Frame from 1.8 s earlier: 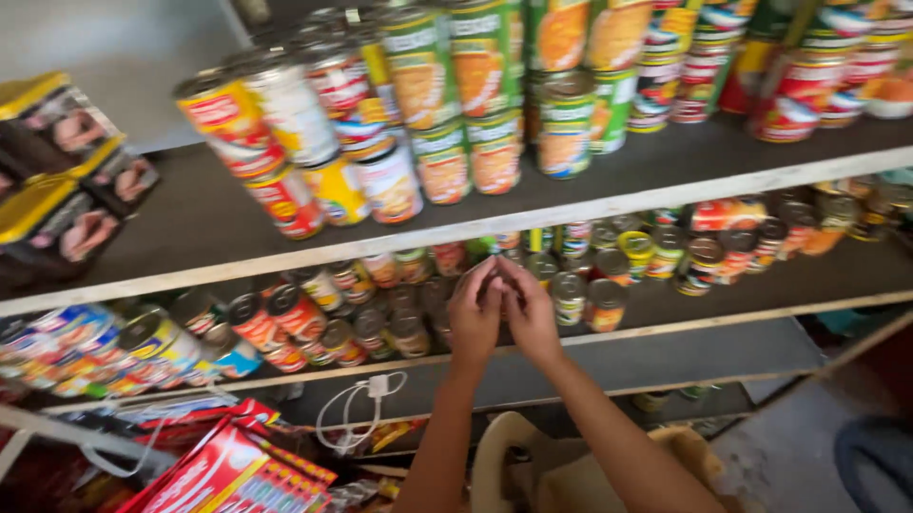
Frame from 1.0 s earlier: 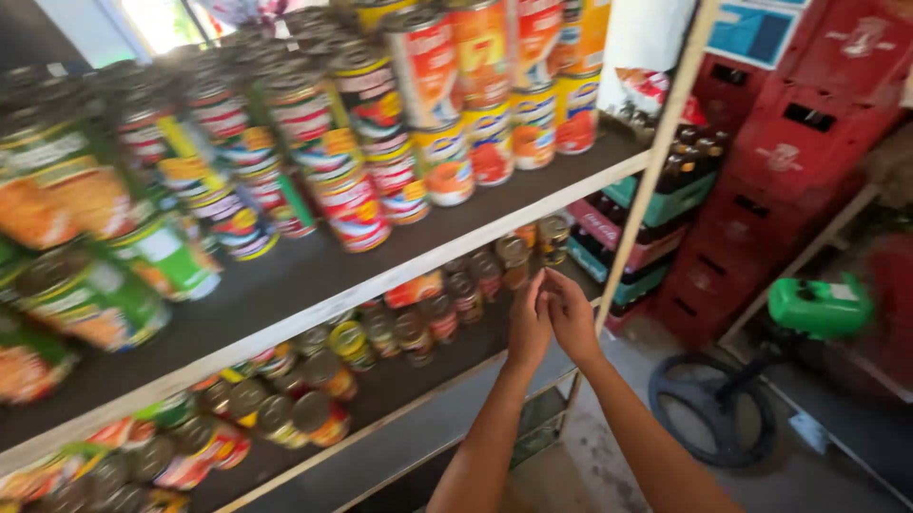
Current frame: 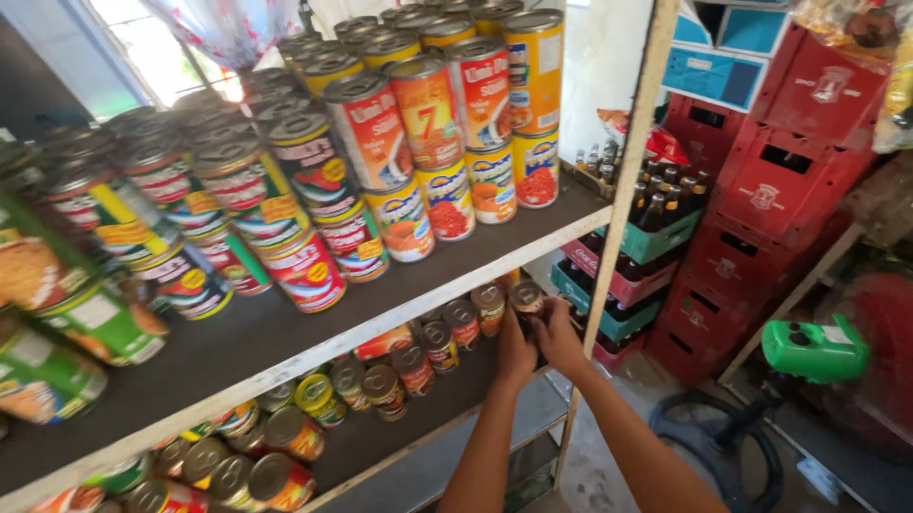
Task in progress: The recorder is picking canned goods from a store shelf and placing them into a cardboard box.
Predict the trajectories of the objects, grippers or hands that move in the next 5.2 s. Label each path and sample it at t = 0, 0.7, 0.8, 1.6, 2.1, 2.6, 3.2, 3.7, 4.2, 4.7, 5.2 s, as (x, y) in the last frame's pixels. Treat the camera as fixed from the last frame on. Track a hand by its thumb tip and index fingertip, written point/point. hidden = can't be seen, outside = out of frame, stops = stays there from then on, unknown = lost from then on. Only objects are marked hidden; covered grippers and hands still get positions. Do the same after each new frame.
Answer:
black Family's sardine can: (528, 304) (269, 435) (174, 489) outside outside stops
red Uni-Pak can: hidden hidden hidden hidden hidden hidden hidden (487, 250) (511, 261) (325, 471) outside
left hand: (534, 323)/(513, 293) (268, 481)/(238, 434) outside/(140, 490) outside outside (425, 385)/(415, 360) (492, 280)/(484, 268) (502, 262)/(467, 234) (525, 300)/(491, 265) outside/(296, 493) outside
right hand: (533, 319)/(541, 302) (297, 460)/(306, 403) (210, 511)/(218, 447) outside outside (432, 386)/(430, 356) (501, 283)/(497, 271) (502, 246)/(503, 229) (528, 276)/(526, 250) (353, 498)/(346, 449) outside

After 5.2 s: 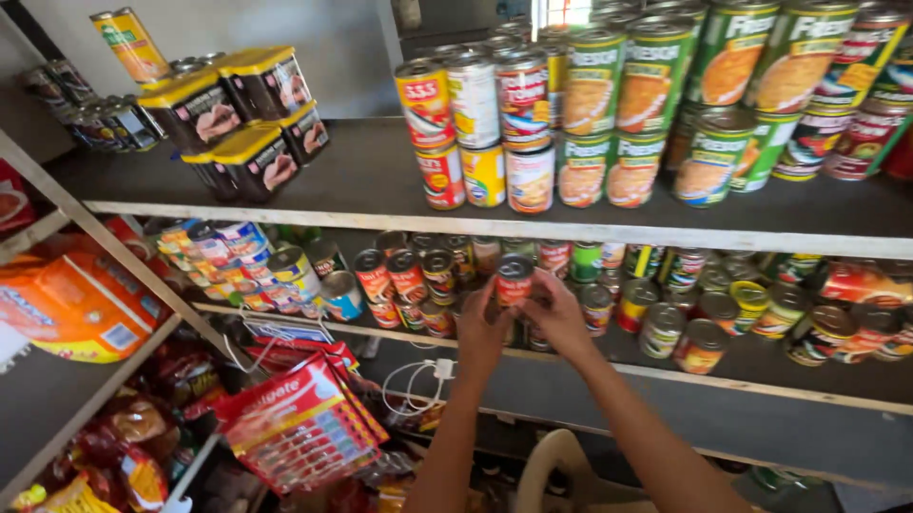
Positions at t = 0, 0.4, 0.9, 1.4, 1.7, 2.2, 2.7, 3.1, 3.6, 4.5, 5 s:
red Uni-Pak can: (514, 281) (476, 267) stops
red Uni-Pak can: (863, 282) (863, 282) (863, 282) (847, 285) (859, 283) (873, 317) (702, 292) (531, 267) (506, 263) stops
left hand: (515, 309)/(495, 275) (478, 305)/(460, 276) (605, 308)/(598, 279) (874, 331)/(868, 325) (842, 304)/(831, 298) (888, 344)/(870, 330) (714, 320)/(685, 281) (524, 298)/(513, 277) (501, 301)/(496, 273) (760, 349)/(771, 314) outside
right hand: (522, 302)/(529, 272) (482, 286)/(492, 260) (605, 303)/(609, 279) (878, 281)/(882, 272) (890, 313)/(911, 284) (907, 332)/outside (698, 316)/(721, 284) (528, 285)/(542, 256) (504, 277)/(525, 261) (777, 341)/(775, 319) outside

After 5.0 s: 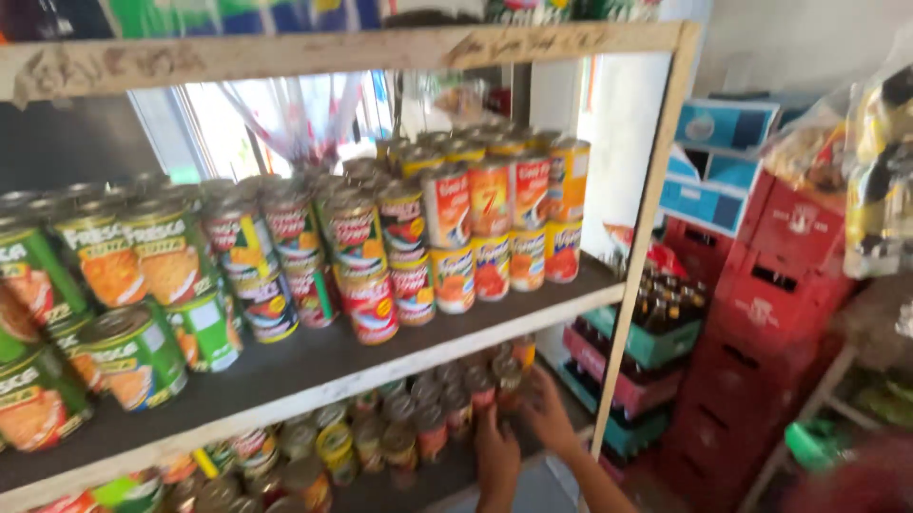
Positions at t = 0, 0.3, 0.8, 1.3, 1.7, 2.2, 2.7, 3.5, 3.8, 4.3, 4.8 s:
green and orange labelled can: (508, 382) (503, 377) (514, 410) (296, 465) outside outside outside stops
left hand: (506, 417)/(493, 398) (514, 415)/(492, 386) (511, 433)/(493, 406) outside/(265, 480) outside outside outside (462, 455)/(462, 441) (493, 423)/(476, 396) (495, 430)/(477, 398) (463, 438)/(444, 404)
right hand: (521, 401)/(531, 365) (510, 396)/(511, 368) (505, 430)/(517, 393) (298, 502)/(308, 461) outside outside/(77, 498) outside/(112, 510) (473, 455)/(469, 436) (503, 403)/(508, 370) (484, 402)/(489, 372) (473, 427)/(485, 397)

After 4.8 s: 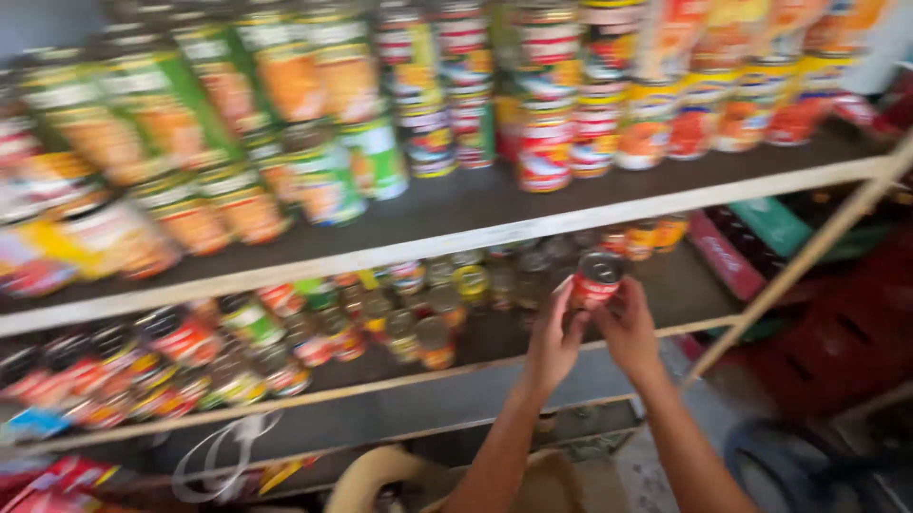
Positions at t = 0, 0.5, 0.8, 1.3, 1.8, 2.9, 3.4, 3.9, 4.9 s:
red Uni-Pak can: (596, 281) (279, 331) (208, 350) (201, 336) (193, 345) stops
black and yellow sardine can: (574, 277) (574, 277) (574, 277) (574, 277) (574, 277) (574, 277) (586, 299) (474, 312) (153, 363)
left hand: (586, 314)/(569, 278) (286, 360)/(257, 327) (206, 378)/(170, 350) (201, 373)/(191, 364) (277, 385)/(275, 372) (590, 332)/(568, 303) (584, 342)/(572, 302) (453, 350)/(443, 320) (146, 393)/(123, 375)
right hand: (592, 304)/(609, 277) (283, 358)/(291, 312) (203, 375)/(228, 338) (210, 374)/(210, 361) (298, 373)/(292, 360) (592, 321)/(601, 281) (587, 320)/(604, 294) (470, 339)/(493, 298) (155, 388)/(162, 368)

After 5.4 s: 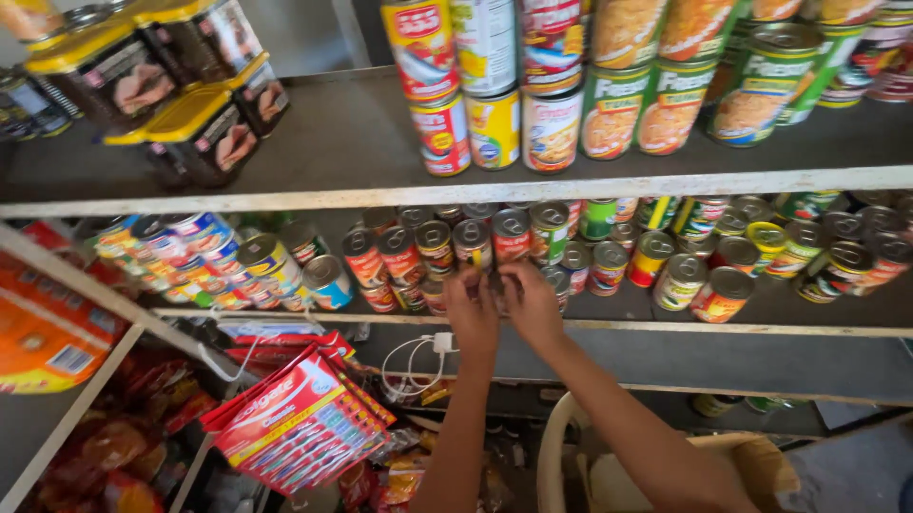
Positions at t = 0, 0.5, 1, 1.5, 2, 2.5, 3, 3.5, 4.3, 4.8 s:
red Uni-Pak can: (882, 262) (882, 262) (882, 262) (904, 262) (904, 286) (750, 235) (578, 228) (590, 246) stops
left hand: (484, 279)/(474, 274) (719, 285)/(714, 263) outside/(882, 265) outside/(896, 255) outside/(909, 282) (749, 267)/(726, 227) (593, 273)/(565, 238) (625, 289)/(605, 252) outside outside
right hand: (504, 277)/(505, 266) (724, 281)/(720, 270) outside (910, 288)/outside outside (743, 266)/(755, 233) (582, 254)/(598, 222) (627, 266)/(630, 244) outside outside

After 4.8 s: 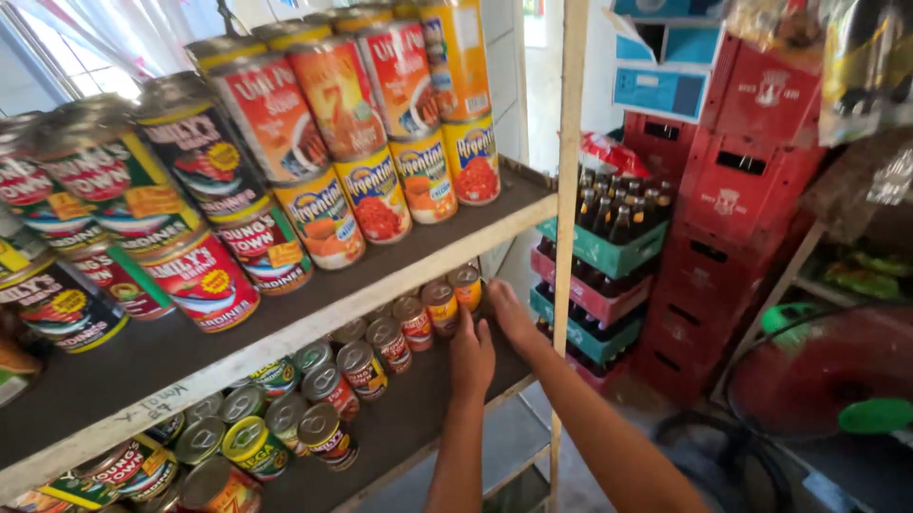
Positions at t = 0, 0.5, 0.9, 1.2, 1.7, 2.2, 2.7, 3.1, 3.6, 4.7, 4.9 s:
yellow-orange can: (466, 288) (472, 285) (482, 312) (474, 374) (229, 493) outside outside stops
black Family's sardine can: (328, 436) (328, 436) (328, 436) (328, 436) (328, 436) (328, 436) (328, 436) (359, 426) (396, 414) outside outside
left hand: (483, 320)/(462, 302) (490, 318)/(464, 296) (491, 334)/(468, 310) (469, 387)/(450, 364) outside/(177, 508) outside outside (298, 501)/(281, 461) (409, 438)/(382, 413) outside outside
right hand: (489, 295)/(489, 286) (497, 278)/(494, 267) (495, 323)/(489, 312) (488, 382)/(485, 361) outside/(250, 475) outside outside (302, 464)/(295, 452) (416, 433)/(414, 401) outside/(197, 496) outside

